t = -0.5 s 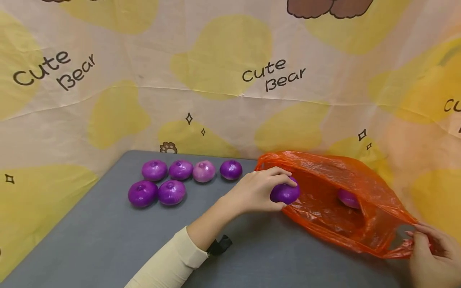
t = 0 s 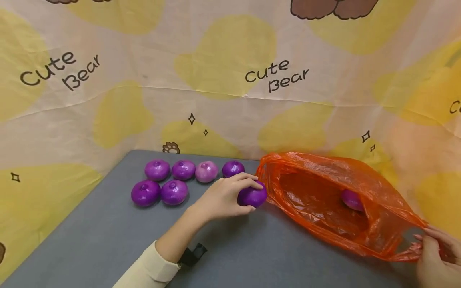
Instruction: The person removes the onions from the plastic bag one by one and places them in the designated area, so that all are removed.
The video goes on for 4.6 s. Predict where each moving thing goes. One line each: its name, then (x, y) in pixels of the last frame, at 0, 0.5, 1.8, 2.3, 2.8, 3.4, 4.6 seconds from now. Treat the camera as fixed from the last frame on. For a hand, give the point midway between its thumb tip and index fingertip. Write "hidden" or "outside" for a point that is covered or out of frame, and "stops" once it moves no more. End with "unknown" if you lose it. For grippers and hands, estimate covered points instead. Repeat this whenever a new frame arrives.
dark purple onion: (252, 194) (235, 191) (211, 192) (207, 193) (202, 193) (202, 195) (198, 195)
left hand: (255, 200) (240, 194) (213, 194) (210, 195) (206, 194) (209, 191) (309, 197)

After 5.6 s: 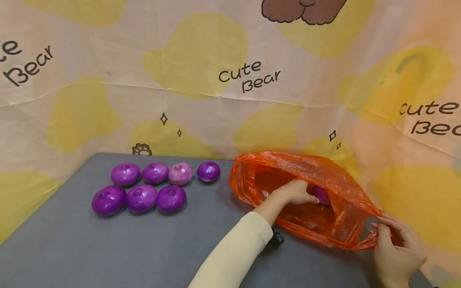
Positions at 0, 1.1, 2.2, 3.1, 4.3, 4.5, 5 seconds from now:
light purple onion: (322, 195) hidden (307, 205) (293, 198) (244, 191) (235, 188) (223, 188)

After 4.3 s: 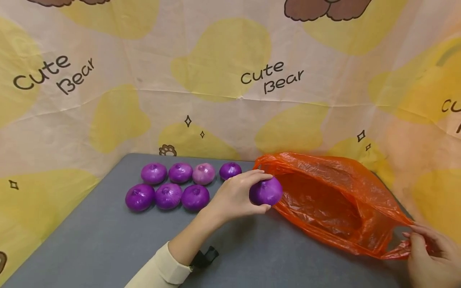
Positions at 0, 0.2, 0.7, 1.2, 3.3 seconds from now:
light purple onion: (267, 191) (258, 188) (245, 188) (238, 192) (228, 195)
left hand: (269, 192) (261, 190) (247, 189) (238, 192) (230, 194)

